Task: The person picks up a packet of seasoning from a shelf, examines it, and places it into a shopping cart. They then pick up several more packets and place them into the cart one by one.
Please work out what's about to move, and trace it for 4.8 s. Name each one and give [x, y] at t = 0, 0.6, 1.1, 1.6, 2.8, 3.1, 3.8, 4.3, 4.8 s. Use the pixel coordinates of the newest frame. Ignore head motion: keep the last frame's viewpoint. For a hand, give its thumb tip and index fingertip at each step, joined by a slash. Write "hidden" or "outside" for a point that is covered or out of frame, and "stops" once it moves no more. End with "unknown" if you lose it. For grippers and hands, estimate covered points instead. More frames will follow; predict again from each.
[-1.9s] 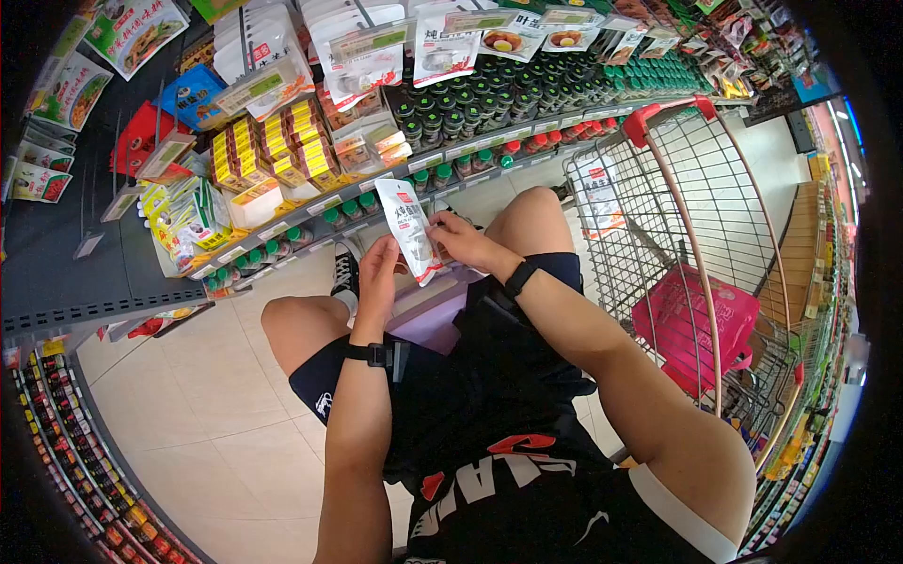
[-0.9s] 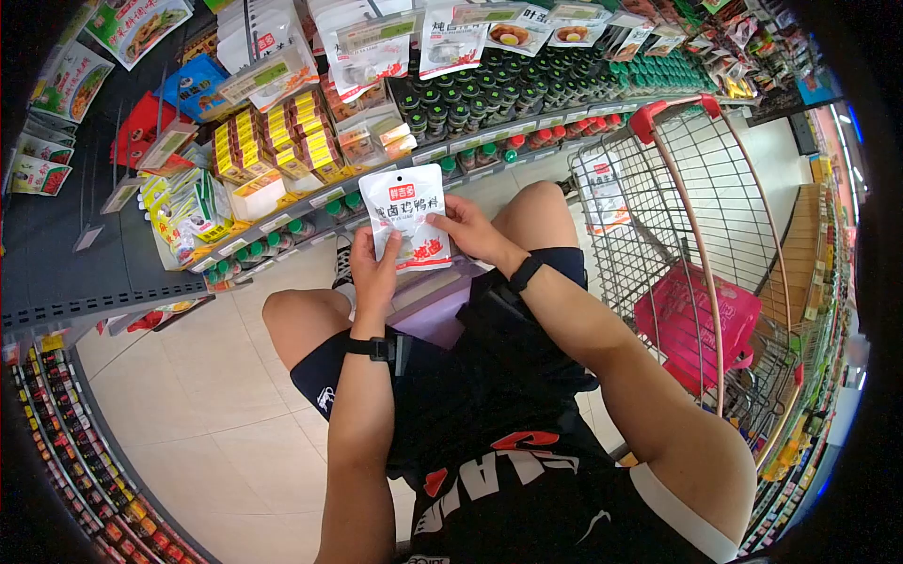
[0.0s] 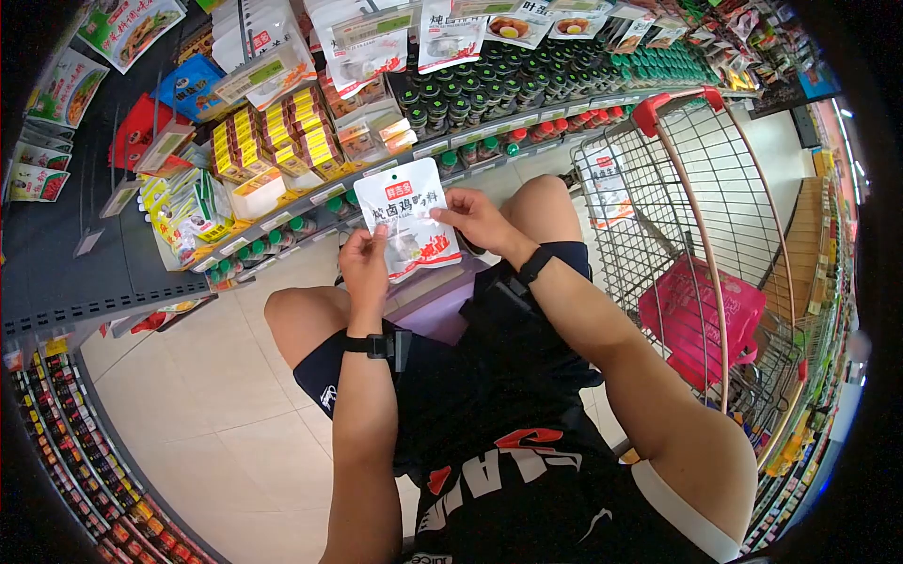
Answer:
white and red seasoning packet: [406, 217] [409, 230] [404, 226] [409, 223] [412, 231] [415, 233] [417, 239] stops
left hand: [380, 226]/[382, 239] [404, 236]/[401, 227] [405, 237]/[398, 228] [395, 230]/[395, 223] [399, 233]/[399, 227] [401, 233]/[399, 223] [403, 238]/[399, 222] [403, 237]/[401, 224] [400, 230]/[399, 224]

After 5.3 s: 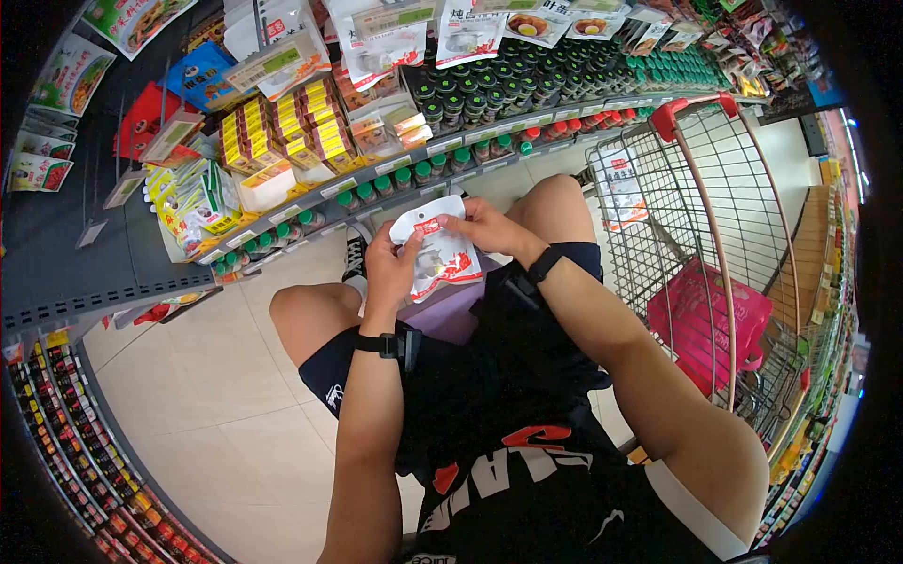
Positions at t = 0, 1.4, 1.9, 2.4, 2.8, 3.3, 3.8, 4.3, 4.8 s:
white and red seasoning packet: [437, 247] [431, 241] [439, 249] [442, 257] [441, 257] [436, 244] [430, 248] [434, 251] [425, 231]
left hand: [419, 231]/[414, 223] [405, 229]/[408, 224] [402, 233]/[409, 225] [405, 243]/[415, 232] [411, 236]/[416, 230] [411, 226]/[414, 222] [406, 230]/[405, 226] [407, 230]/[406, 230] [396, 222]/[398, 213]
right hand: [440, 222]/[434, 227] [443, 220]/[433, 215] [454, 217]/[441, 212] [463, 226]/[441, 220] [450, 223]/[441, 221] [447, 213]/[436, 200] [445, 224]/[438, 220] [444, 224]/[444, 231] [439, 237]/[430, 226]

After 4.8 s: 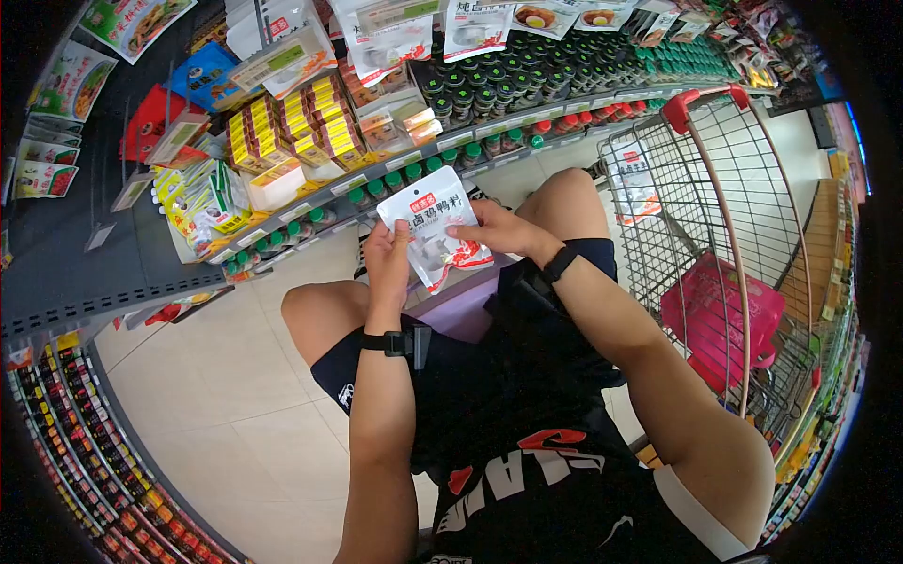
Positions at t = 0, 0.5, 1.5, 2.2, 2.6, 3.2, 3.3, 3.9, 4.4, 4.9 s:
white and red seasoning packet: [436, 227] [427, 232] [780, 68] [656, 190] [629, 192] stops
left hand: [407, 218]/[409, 210] [394, 218]/[397, 214] [411, 224]/[412, 225] [425, 229]/[424, 229] [432, 234]/[427, 232] [431, 239]/[424, 235] [434, 240]/[426, 236] [450, 237]/[441, 231] [446, 245]/[436, 237] [435, 227]/[427, 221]
right hand: [451, 233]/[442, 222] [449, 243]/[436, 218] [788, 109]/[769, 82] [689, 200]/[679, 183] [666, 218]/[657, 183] [648, 209]/[643, 182] [659, 201]/[654, 177] [459, 227]/[438, 211] [311, 120]/[309, 102] [295, 91]/[295, 85]

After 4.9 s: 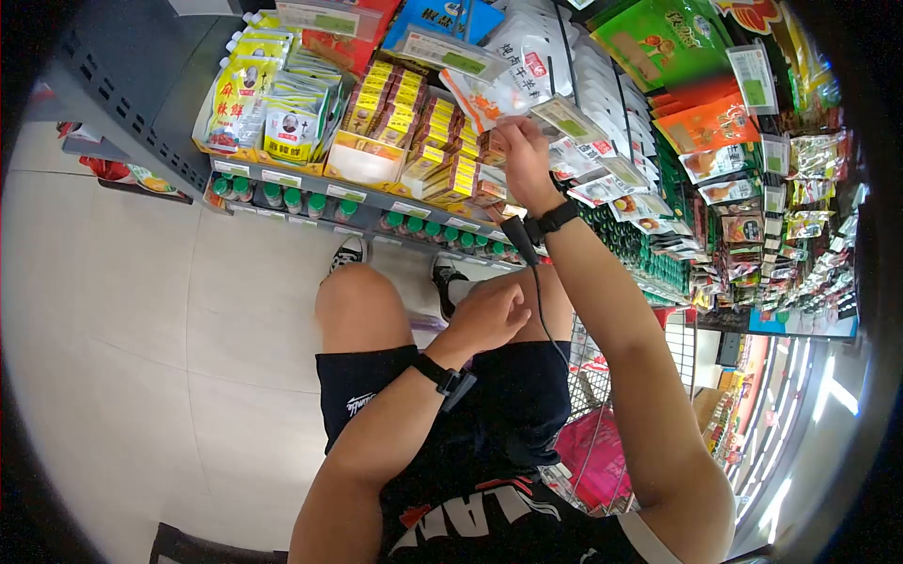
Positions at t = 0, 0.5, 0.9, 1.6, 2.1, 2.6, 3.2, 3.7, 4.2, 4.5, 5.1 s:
white and orange seasoning packet: [505, 85] [522, 144] [558, 259] [719, 362] [609, 343] [597, 342] [605, 347] [593, 344] [600, 343] stops
left hand: [526, 312]/[515, 303] [514, 300]/[503, 294] [527, 310]/[527, 316] [513, 307]/[506, 314] [501, 310]/[496, 314] [496, 316]/[492, 316] [496, 317]/[491, 315] [499, 318]/[494, 315] [501, 315]/[496, 312] [519, 318]/[514, 313] [502, 305]/[495, 298]
right hand: [502, 124]/[499, 118] [528, 177]/[518, 157] [581, 261]/[562, 269] [719, 363]/[707, 361] [611, 348]/[609, 350] [602, 349]/[601, 331] [612, 347]/[603, 328] [600, 343]/[602, 326] [649, 340]/[641, 336] [730, 343]/[726, 337] [533, 195]/[523, 174]

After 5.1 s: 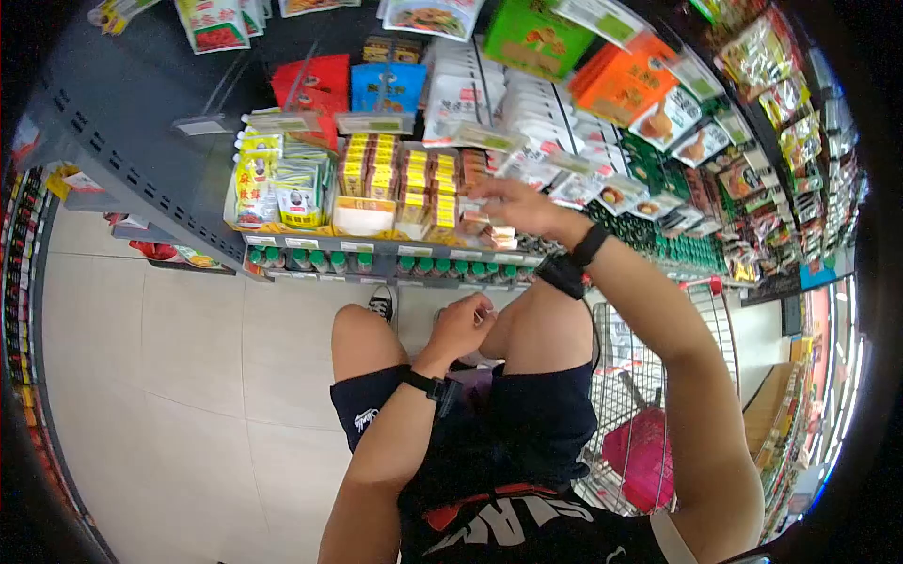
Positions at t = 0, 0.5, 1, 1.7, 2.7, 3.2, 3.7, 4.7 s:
white and orange seasoning packet: [460, 109] [460, 109] [457, 110] [455, 117] [526, 267] [549, 290] [583, 277] [591, 246]
left hand: [493, 314]/[487, 309] [497, 302]/[490, 298] [504, 289]/[499, 288] [476, 285]/[478, 283] [491, 311]/[490, 288] [540, 325]/[530, 301] [558, 292]/[544, 278] [563, 283]/[556, 236]
right hand: [482, 210]/[473, 195] [449, 168]/[448, 161] [458, 150]/[454, 145] [472, 150]/[462, 145] [552, 297]/[564, 251] [586, 294]/[552, 299] [600, 304]/[581, 298] [584, 289]/[569, 261]

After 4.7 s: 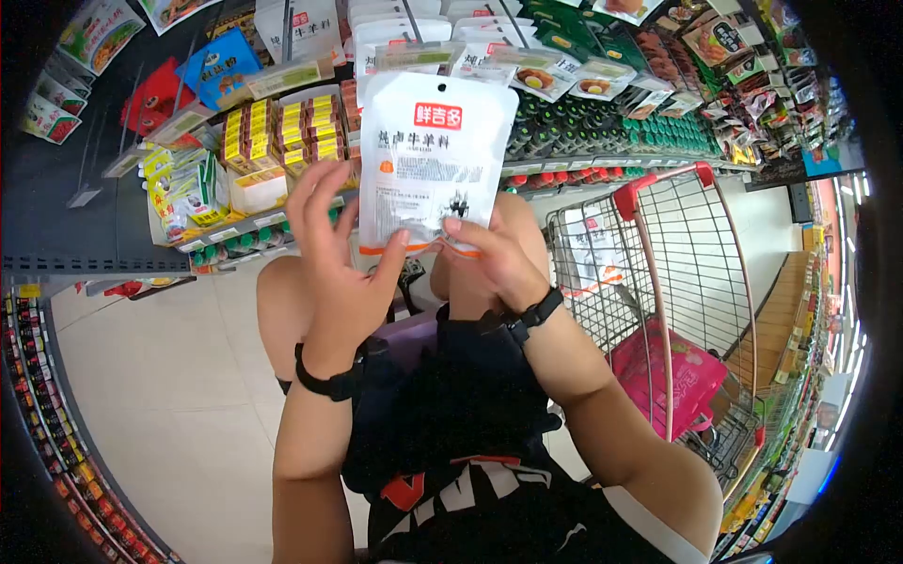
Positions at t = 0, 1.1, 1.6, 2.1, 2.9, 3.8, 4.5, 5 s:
white and orange seasoning packet: [430, 164] [409, 172] [398, 178] [394, 181] [366, 170] [640, 133] [602, 249] [597, 251]
left hand: [398, 228]/[355, 171] [388, 238]/[364, 210] [381, 238]/[355, 211] [380, 242]/[351, 208] [382, 237]/[352, 191] [370, 277]/[371, 266] [370, 291]/[363, 275] [388, 296]/[383, 277]
right hand: [450, 222]/[431, 186] [428, 219]/[401, 199] [421, 220]/[393, 203] [416, 227]/[394, 201] [416, 274]/[396, 206] [700, 174]/[670, 112] [636, 264]/[631, 256] [610, 257]/[608, 245]

